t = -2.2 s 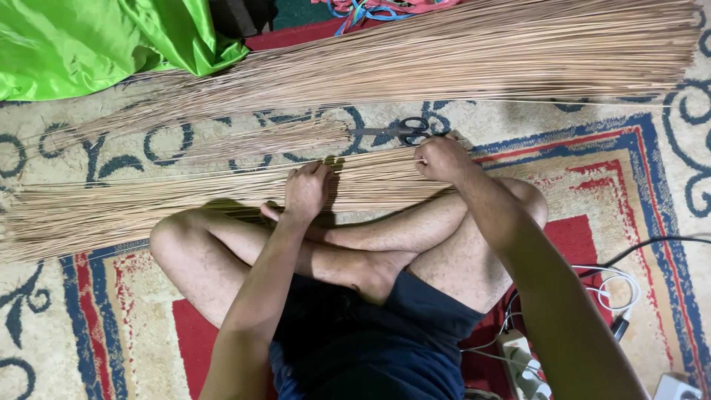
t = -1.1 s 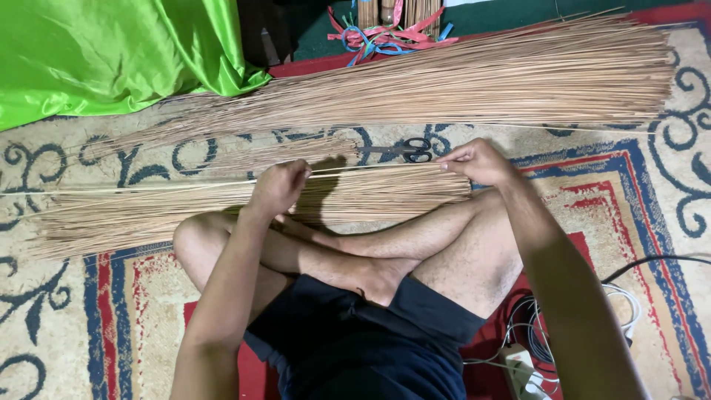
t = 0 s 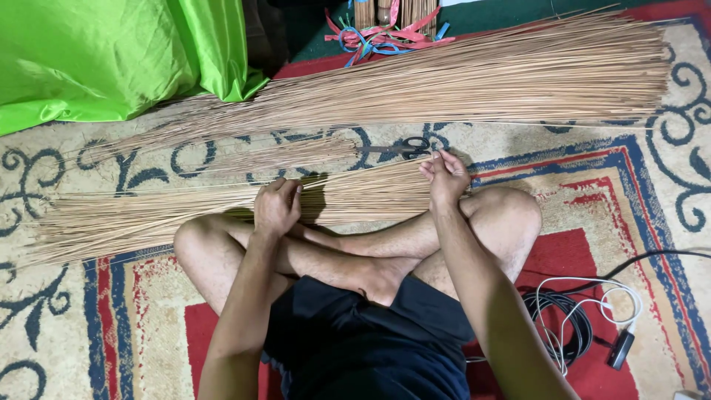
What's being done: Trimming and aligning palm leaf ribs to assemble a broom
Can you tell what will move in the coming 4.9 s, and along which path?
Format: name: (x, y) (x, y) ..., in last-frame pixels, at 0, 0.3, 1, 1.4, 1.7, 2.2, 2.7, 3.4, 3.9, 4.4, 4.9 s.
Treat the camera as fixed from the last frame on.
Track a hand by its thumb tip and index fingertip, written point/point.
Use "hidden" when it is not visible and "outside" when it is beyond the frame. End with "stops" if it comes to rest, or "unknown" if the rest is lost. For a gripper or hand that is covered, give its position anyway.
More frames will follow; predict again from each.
small bunch of long palm ribs: (217, 203) (218, 204) (218, 203) (221, 201) (217, 203) (219, 207) (221, 194) (306, 182) (357, 179) (413, 180) (439, 186)
left hand: (299, 188)/(300, 187) (299, 188)/(299, 188) (305, 186)/(305, 186) (307, 185)/(307, 184) (305, 188)/(305, 187) (300, 191)/(299, 192) (325, 195)/(329, 192) (321, 196)/(327, 192) (317, 190)/(318, 192) (336, 188)/(337, 189) (345, 187)/(343, 190)
right hand: (436, 152)/(441, 150) (434, 154)/(438, 150) (434, 158)/(448, 149) (434, 159)/(444, 152) (432, 160)/(442, 152) (434, 158)/(440, 153) (370, 183)/(369, 167) (396, 187)/(394, 182) (422, 176)/(420, 173) (396, 185)/(389, 183) (383, 195)/(380, 191)

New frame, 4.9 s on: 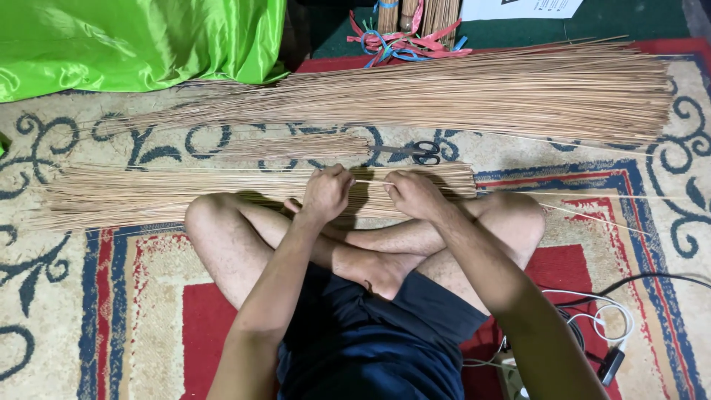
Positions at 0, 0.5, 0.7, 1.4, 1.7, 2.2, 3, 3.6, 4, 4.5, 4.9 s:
black-handled scissors: (408, 151) (408, 151) (408, 151) (408, 151) (408, 151) (408, 151) (420, 141) (355, 139) (349, 143) (343, 142) (342, 142)
small bunch of long palm ribs: (444, 188) (472, 184) (474, 191) (465, 192) (466, 190) (471, 191) (456, 189) (447, 192) (443, 193) (440, 191) (439, 189)
left hand: (352, 181)/(350, 184) (314, 177)/(317, 177) (318, 178)/(323, 179) (299, 180)/(301, 176) (303, 178)/(296, 177) (325, 168)/(331, 159) (331, 159)/(332, 149) (334, 159)/(338, 152) (340, 161)/(343, 154) stops
right hand: (389, 191)/(387, 187) (426, 182)/(422, 181) (412, 191)/(409, 192) (363, 187)/(360, 189) (361, 177)/(359, 180) (360, 169)/(359, 173) (441, 155)/(444, 144) (372, 157)/(380, 136) (369, 154)/(378, 134) (366, 150)/(372, 134) (364, 149)/(367, 132)

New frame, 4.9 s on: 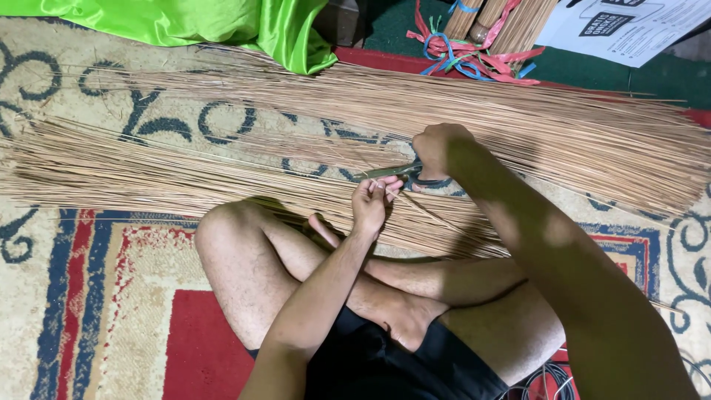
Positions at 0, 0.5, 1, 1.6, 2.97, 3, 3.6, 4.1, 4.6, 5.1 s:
black-handled scissors: (400, 170) (398, 173) (399, 174) (396, 176) (436, 167) (435, 165) (443, 173) stops
small bunch of long palm ribs: (489, 240) (479, 233) (479, 233) (479, 239) (532, 254) (534, 254) (491, 224) (502, 227) (462, 213) (415, 207)
left hand: (381, 182)/(386, 177) (379, 185)/(383, 178) (381, 185)/(385, 181) (382, 185)/(388, 183) (376, 186)/(380, 177) (376, 186)/(380, 177) (292, 154)/(294, 141) (399, 215)/(412, 202) (339, 196)/(339, 192) (394, 224)/(407, 209)
right hand: (423, 183)/(427, 162) (410, 169)/(413, 164) (413, 183)/(416, 167) (401, 196)/(415, 171) (451, 187)/(452, 181) (445, 185)/(446, 180) (456, 216)/(451, 218) (429, 217)/(426, 216) (465, 221)/(462, 219) (433, 217)/(432, 215)

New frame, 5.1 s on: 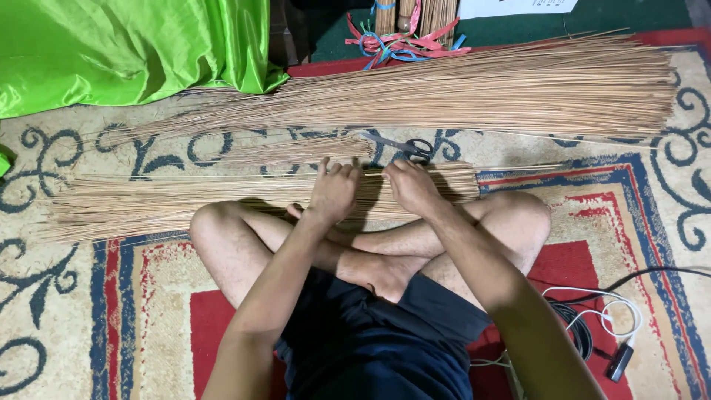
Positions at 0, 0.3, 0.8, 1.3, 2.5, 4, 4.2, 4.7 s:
small bunch of long palm ribs: (367, 172) (345, 174) hidden hidden hidden hidden hidden hidden
left hand: (348, 189)/(358, 175) (335, 192)/(340, 191) (322, 193)/(326, 184) (317, 194)/(324, 186) (327, 192)/(323, 187) (333, 182)/(324, 173) stops
right hand: (386, 179)/(388, 178) (388, 183)/(387, 181) (399, 186)/(396, 183) (404, 184)/(401, 179) (405, 186)/(406, 176) (438, 161)/(449, 163) (435, 161)/(451, 164) (427, 160)/(453, 153)

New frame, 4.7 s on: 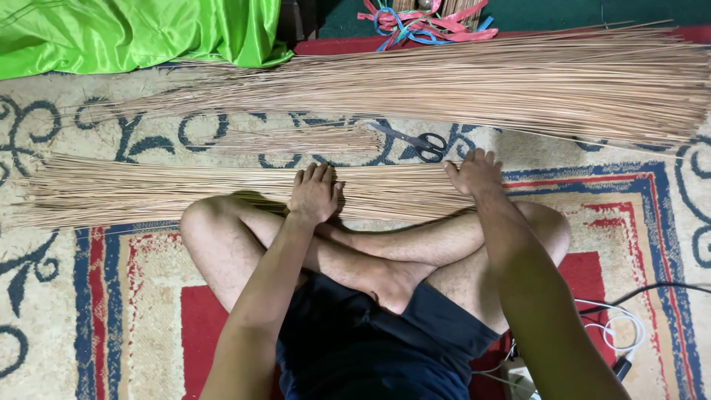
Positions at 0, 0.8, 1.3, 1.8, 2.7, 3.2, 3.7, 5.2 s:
thin palm rib offcut: hidden hidden hidden hidden hidden hidden (403, 148) (381, 168)
left hand: (341, 185)/(330, 170) (341, 182)/(334, 168) (342, 182)/(337, 171) (343, 185)/(338, 176) (343, 185)/(341, 175) (340, 179)/(338, 170) (333, 166)/(340, 161) (371, 177)/(370, 177)
right hand: (444, 162)/(472, 155) (331, 148)/(341, 123) (335, 147)/(344, 132) (326, 138)/(327, 129) (350, 124)/(353, 122) (347, 121)/(351, 115) (354, 159)/(351, 157) (388, 177)/(387, 175)

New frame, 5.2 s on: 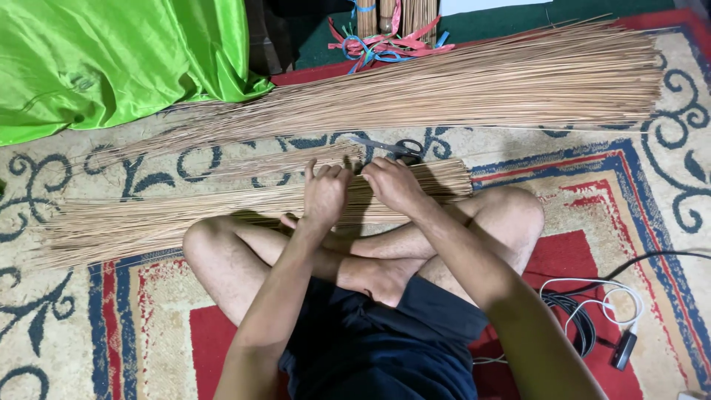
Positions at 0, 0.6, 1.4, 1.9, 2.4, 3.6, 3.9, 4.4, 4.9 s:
small bunch of long palm ribs: hidden hidden hidden hidden (267, 186) (257, 176) (252, 178) (256, 182) (260, 193)
left hand: (349, 179)/(349, 179) (333, 183)/(333, 180) (347, 181)/(348, 182) (346, 181)/(348, 182) (341, 182)/(341, 182) (318, 164)/(321, 162) (319, 166)/(323, 167) (320, 170)/(319, 175) (328, 180)/(327, 183)
right hand: (366, 178)/(365, 177) (410, 176)/(405, 172) (454, 174)/(449, 174) (451, 172)/(447, 173) (448, 173)/(446, 174) (462, 136)/(469, 129) (460, 142)/(480, 132) (459, 142)/(474, 134) (460, 134)/(486, 119)

